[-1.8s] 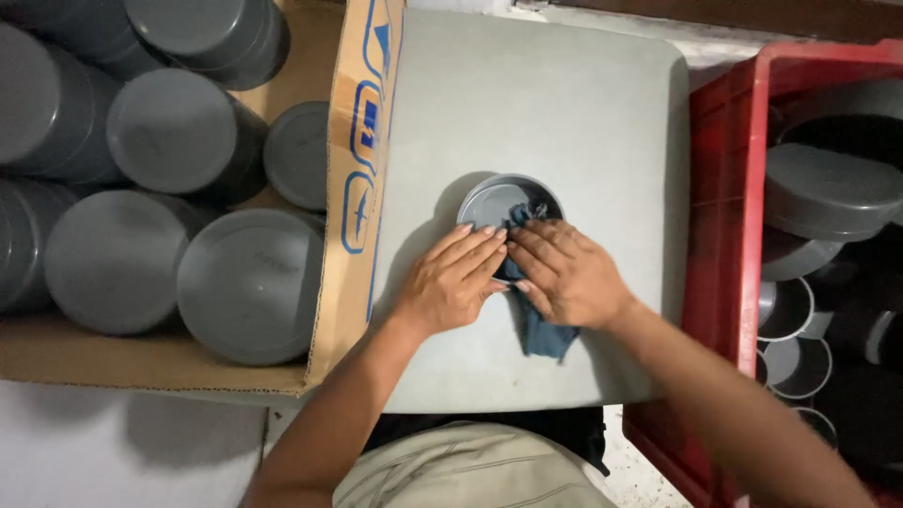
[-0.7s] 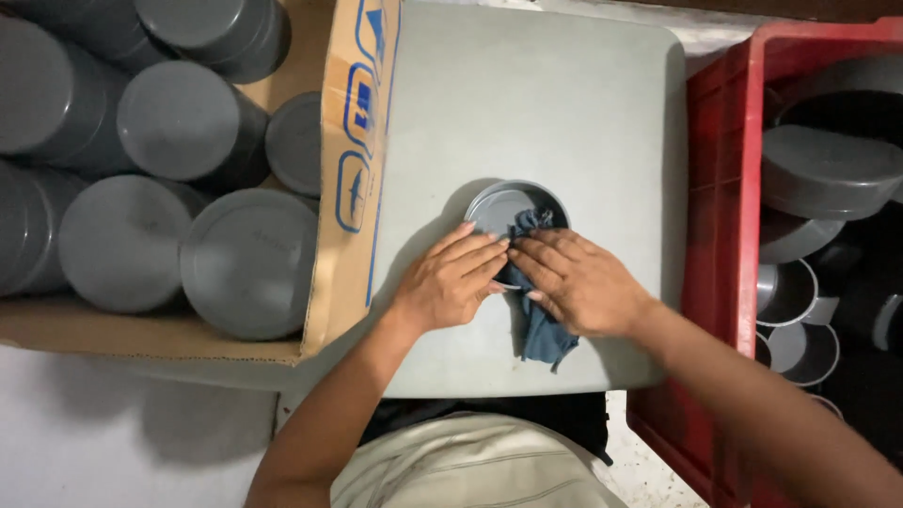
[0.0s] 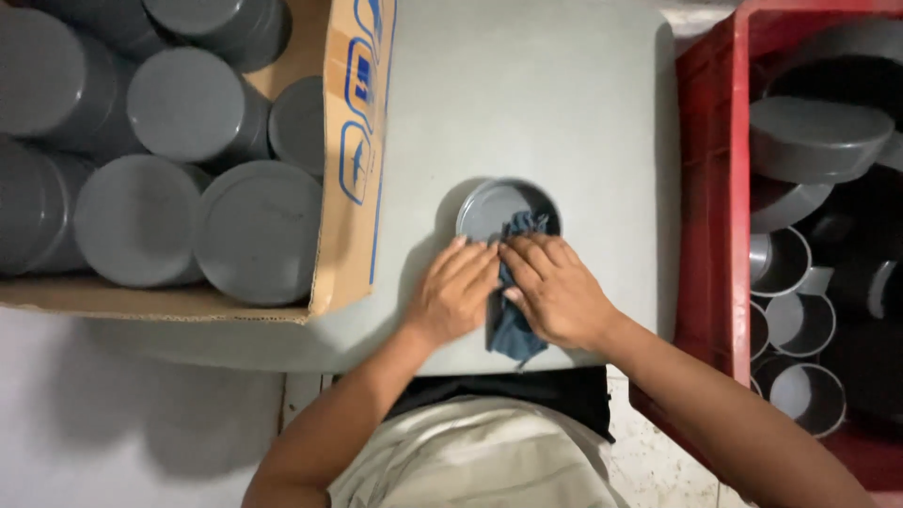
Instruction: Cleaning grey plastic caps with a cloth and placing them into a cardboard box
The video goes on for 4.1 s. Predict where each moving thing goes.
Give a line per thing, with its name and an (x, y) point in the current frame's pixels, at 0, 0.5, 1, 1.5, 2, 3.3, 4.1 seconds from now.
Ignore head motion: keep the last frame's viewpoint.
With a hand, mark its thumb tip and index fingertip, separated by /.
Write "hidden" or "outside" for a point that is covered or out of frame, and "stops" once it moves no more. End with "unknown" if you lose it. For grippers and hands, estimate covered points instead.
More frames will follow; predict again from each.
right hand: (504, 291)/(501, 248) (504, 294)/(501, 248) (513, 288)/(506, 243) (507, 281)/(500, 246) (506, 271)/(504, 238) (504, 275)/(501, 246) (503, 278)/(500, 251)

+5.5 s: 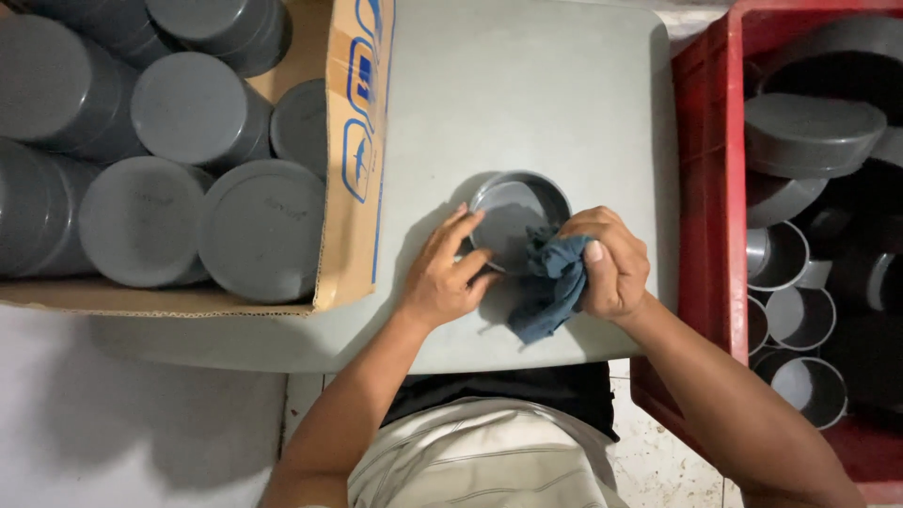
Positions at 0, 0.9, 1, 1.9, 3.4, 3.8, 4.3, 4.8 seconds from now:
grey plastic cap: (518, 223) (515, 220) (517, 220) (529, 220) (504, 219) (509, 242) (499, 223) (502, 230)
blue cloth: (552, 282) (511, 248) (510, 252) (517, 258) (559, 291) stops
left hand: (501, 267)/(491, 251) (489, 260)/(487, 253) (488, 260)/(484, 253) (504, 262)/(491, 243) (489, 277)/(460, 257) (501, 296)/(457, 215) (478, 249)/(451, 202) (517, 288)/(495, 225)
right hand: (595, 247)/(559, 240) (470, 268)/(497, 211) (483, 278)/(499, 246) (477, 288)/(518, 202) (530, 262)/(565, 212) (541, 258)/(535, 211) (511, 258)/(518, 185) (515, 255)/(512, 194)

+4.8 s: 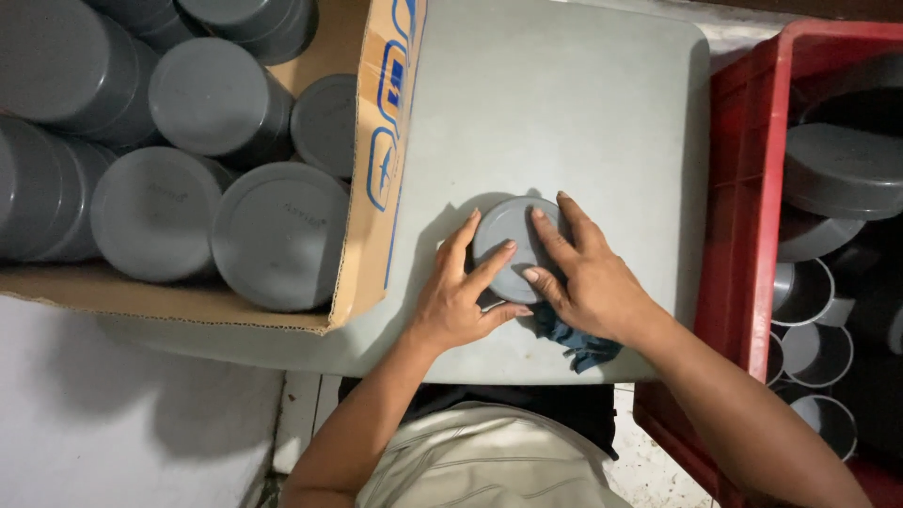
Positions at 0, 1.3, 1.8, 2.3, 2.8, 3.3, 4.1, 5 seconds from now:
grey plastic cap: (521, 250) (39, 96) (92, 36) (136, 64) (92, 66) (68, 64) (86, 52) (95, 49)
left hand: (531, 310)/(514, 246) (177, 226)/(97, 68) (173, 139)/(118, 32) (199, 139)/(158, 77) (165, 138)/(135, 89) (152, 134)/(125, 82) (185, 134)/(138, 65) (191, 144)/(143, 72)
right hand: (532, 276)/(534, 213) (252, 230)/(92, 65) (241, 137)/(120, 29) (270, 143)/(172, 60) (213, 147)/(145, 79) (179, 127)/(112, 66) (186, 114)/(133, 50) (196, 119)/(149, 59)

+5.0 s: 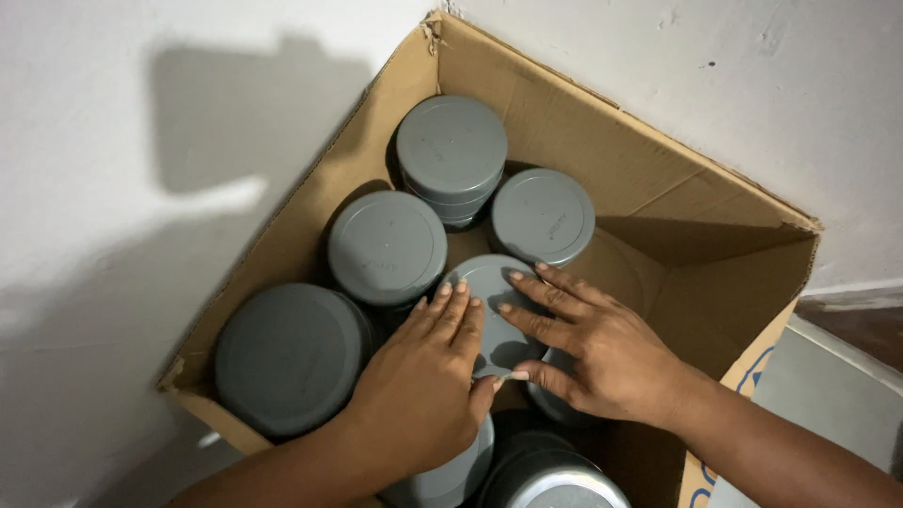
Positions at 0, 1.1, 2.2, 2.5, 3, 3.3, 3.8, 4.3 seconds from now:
grey plastic cap: (494, 315) (440, 309) stops
left hand: (495, 384)/(478, 302) outside outside outside outside outside outside outside
right hand: (520, 375)/(503, 309) outside outside outside outside outside outside outside

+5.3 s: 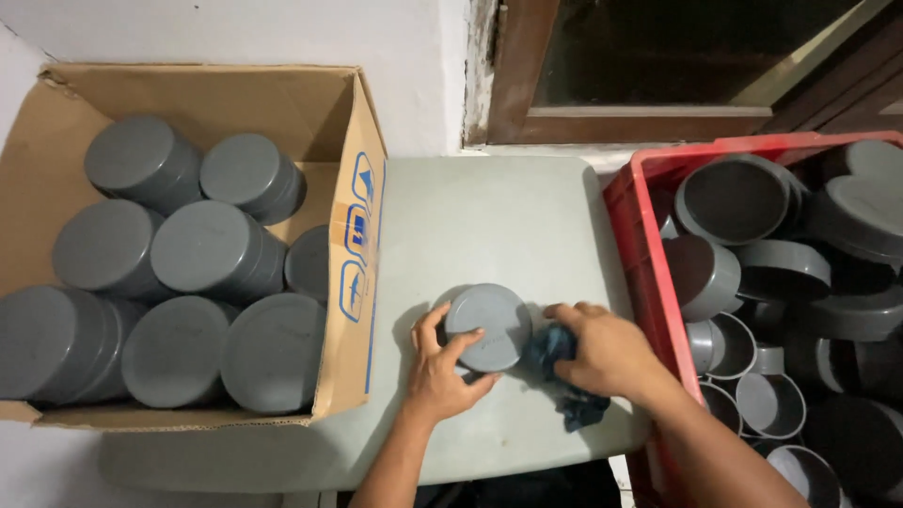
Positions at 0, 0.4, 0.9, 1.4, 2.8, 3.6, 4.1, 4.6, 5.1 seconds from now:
blue cloth: (567, 371) (502, 320) (502, 334) (499, 329) (496, 337) (493, 348) (492, 341) (499, 332) (482, 364)
grey plastic cap: (488, 327) (487, 344) (494, 356) (491, 356) (484, 364) (481, 363) (477, 352) (481, 355) (473, 348)
left hand: (496, 373)/(482, 336) (505, 384)/(478, 334) (512, 401)/(474, 324) (509, 399)/(476, 323) (497, 408)/(477, 338) (504, 410)/(477, 339) (490, 398)/(470, 348) (493, 403)/(472, 347) (485, 404)/(468, 355)
right hand: (563, 367)/(548, 313) (510, 350)/(490, 297) (493, 329)/(491, 295) (477, 355)/(481, 327) (482, 353)/(500, 337) (486, 370)/(500, 353) (487, 362)/(498, 342) (490, 345)/(503, 328) (484, 378)/(493, 355)

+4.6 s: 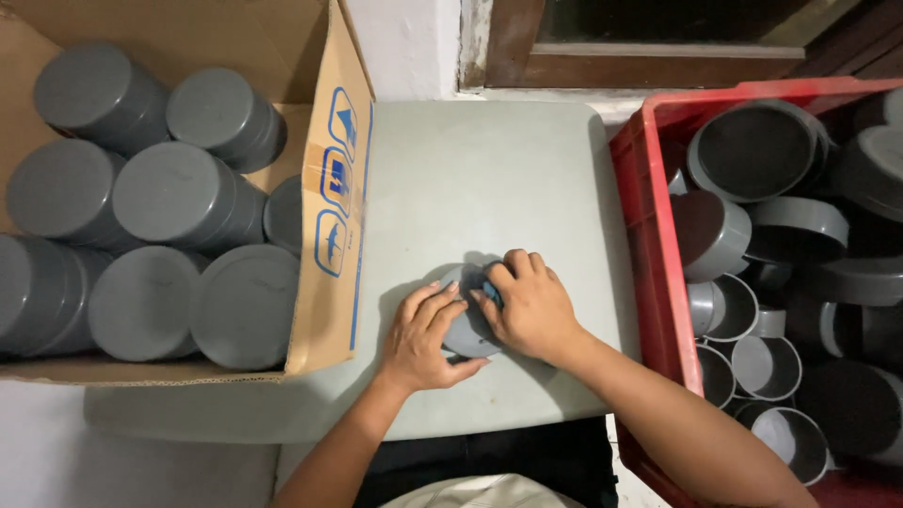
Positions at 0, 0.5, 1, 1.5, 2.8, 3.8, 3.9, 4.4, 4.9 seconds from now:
blue cloth: (492, 288) (474, 321) (467, 337) (475, 322) (488, 283) (494, 279) (487, 285) (487, 294) (493, 290)
right hand: (483, 302)/(497, 285) (476, 335)/(485, 312) (464, 368)/(471, 339) (470, 357)/(475, 329) (480, 300)/(488, 277) (490, 290)/(493, 262) (488, 313)/(485, 280) (489, 325)/(486, 296) (494, 315)/(488, 285)

